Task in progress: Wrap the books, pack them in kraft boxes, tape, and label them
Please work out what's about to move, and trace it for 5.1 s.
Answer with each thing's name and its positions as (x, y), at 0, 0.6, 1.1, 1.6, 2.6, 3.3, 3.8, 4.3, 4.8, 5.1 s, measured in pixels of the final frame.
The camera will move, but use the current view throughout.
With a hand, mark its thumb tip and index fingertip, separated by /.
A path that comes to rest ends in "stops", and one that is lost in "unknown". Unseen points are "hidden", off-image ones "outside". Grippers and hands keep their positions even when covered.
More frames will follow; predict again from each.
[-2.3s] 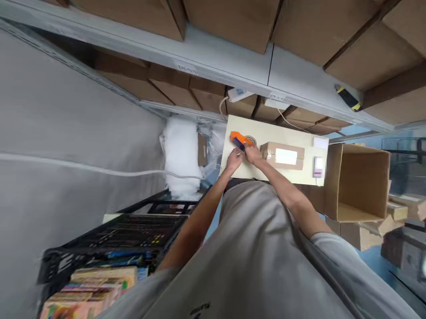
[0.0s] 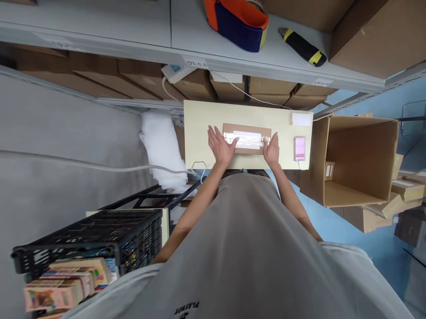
orange and blue tape dispenser: (237, 22) (237, 22) (237, 22) (237, 22) (262, 156) (272, 179) (268, 173) (276, 146) (271, 144) (270, 142)
small kraft box with white labels: (247, 140) (244, 131) (228, 132) (221, 127) stops
left hand: (241, 136)/(220, 126) (218, 132)/(218, 124) (204, 148)/(205, 141) (182, 121)/(183, 108) (258, 176)/(257, 172) (267, 189)/(261, 185) (258, 190)/(254, 189) (231, 154)/(231, 156) (227, 142)/(229, 144) (224, 141)/(225, 140)
right hand: (262, 136)/(272, 130) (265, 136)/(267, 131) (240, 154)/(245, 148) (243, 42)/(252, 8) (262, 175)/(255, 166) (278, 184)/(273, 180) (275, 181)/(271, 174) (275, 155)/(277, 149) (271, 152)/(274, 147) (269, 151)/(272, 147)

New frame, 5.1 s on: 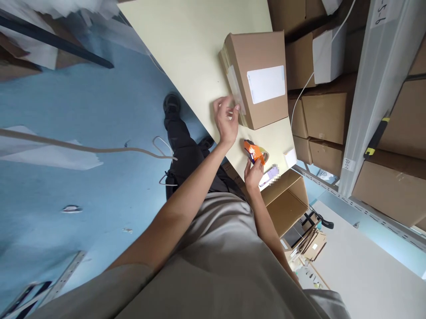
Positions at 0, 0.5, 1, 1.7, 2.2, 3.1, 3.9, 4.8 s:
orange and blue tape dispenser: (255, 152) (246, 154) (239, 157) (275, 132) (225, 134) hidden (254, 160) (263, 143)
small kraft box with white labels: (258, 80) (264, 83) (264, 90) (264, 90) (243, 100) (247, 107) (246, 106) (244, 103)
left hand: (239, 100)/(237, 100) (263, 117)/(251, 95) (253, 114)/(244, 95) (248, 110)/(244, 90) (241, 87)/(236, 80) (255, 98)/(247, 88) (254, 140)/(257, 127) (244, 146)/(249, 131)
right hand: (250, 160)/(254, 158) (239, 160)/(243, 156) (232, 165)/(234, 163) (272, 139)/(272, 137) (225, 144)/(217, 138) unknown

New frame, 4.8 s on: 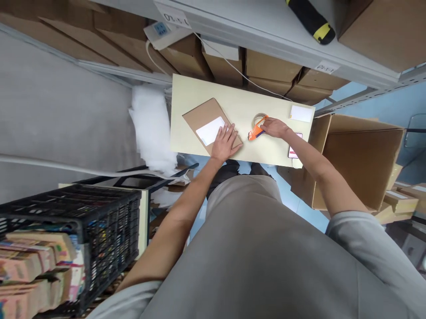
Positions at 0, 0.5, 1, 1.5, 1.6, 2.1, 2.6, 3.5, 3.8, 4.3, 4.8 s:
orange and blue tape dispenser: (258, 127) (259, 140) (255, 146) (254, 131) (255, 122) outside outside stops
small kraft box with white labels: (212, 128) (208, 127) (206, 121) (206, 119) (204, 116) (192, 103) (209, 114) (210, 120) (210, 121) (212, 126) (231, 131)
left hand: (242, 145)/(239, 132) (242, 144)/(241, 131) (236, 146)/(242, 137) (233, 144)/(238, 134) (234, 142)/(239, 133) (251, 31)/outside (225, 123)/(222, 111) (228, 151)/(229, 132) (228, 145)/(230, 131) (221, 91)/(214, 89) (213, 126)/(213, 128)
right hand: (262, 131)/(261, 129) (260, 145)/(265, 140) (256, 151)/(264, 146) (250, 135)/(255, 134) (253, 129)/(260, 129) outside (255, 43)/(252, 35) unknown

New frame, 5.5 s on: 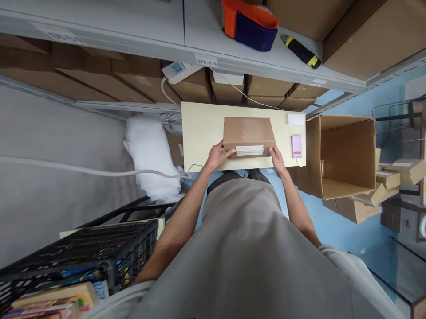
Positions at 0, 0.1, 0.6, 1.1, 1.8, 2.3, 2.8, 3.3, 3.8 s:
small kraft box with white labels: (249, 136) (249, 134) (261, 135) (264, 132) (255, 137) stops
left hand: (234, 150)/(230, 140) (236, 152)/(229, 140) (243, 134)/(240, 137) (238, 131)/(235, 132) (249, 131)/(236, 120) (279, 124)/(278, 117) (283, 128)/(283, 127) (283, 122)/(283, 123) (283, 121)/(283, 121)
right hand: (268, 145)/(265, 140) (267, 147)/(266, 140) (279, 138)/(276, 132) (280, 138)/(276, 129) (281, 125)/(274, 128) (298, 121)/(297, 123) (294, 124)/(293, 123) (294, 124)/(294, 122) (298, 122)/(297, 121)

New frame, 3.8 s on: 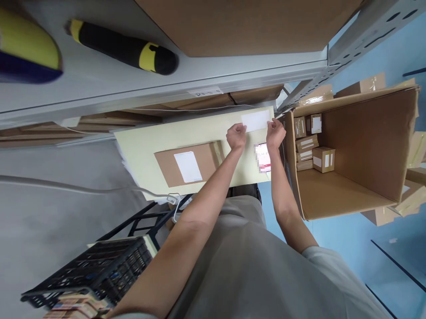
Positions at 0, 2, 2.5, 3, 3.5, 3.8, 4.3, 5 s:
white label sheet: (255, 120) (296, 128) (234, 162) (111, 240) outside outside outside outside
left hand: (244, 126)/(244, 126) (273, 125)/(271, 113) (223, 174)/(224, 174) (92, 260)/(120, 239) outside outside outside outside
right hand: (270, 121)/(270, 119) (308, 128)/(300, 129) (245, 177)/(243, 172) (168, 235)/(157, 234) (50, 271)/(48, 259) outside outside outside

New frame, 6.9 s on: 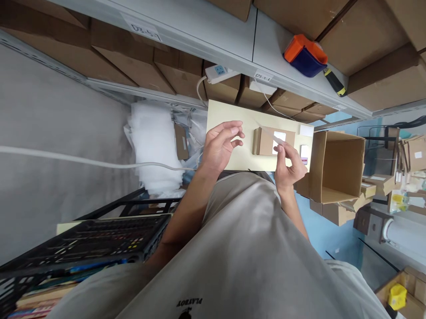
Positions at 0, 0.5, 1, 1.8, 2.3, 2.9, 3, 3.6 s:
left hand: (239, 129)/(238, 127) (237, 128)/(236, 125) (239, 128)/(241, 123) (244, 128)/(239, 128) (239, 121)/(234, 131) (235, 113)/(231, 122) (225, 106)/(221, 120) (189, 113)/(189, 115)

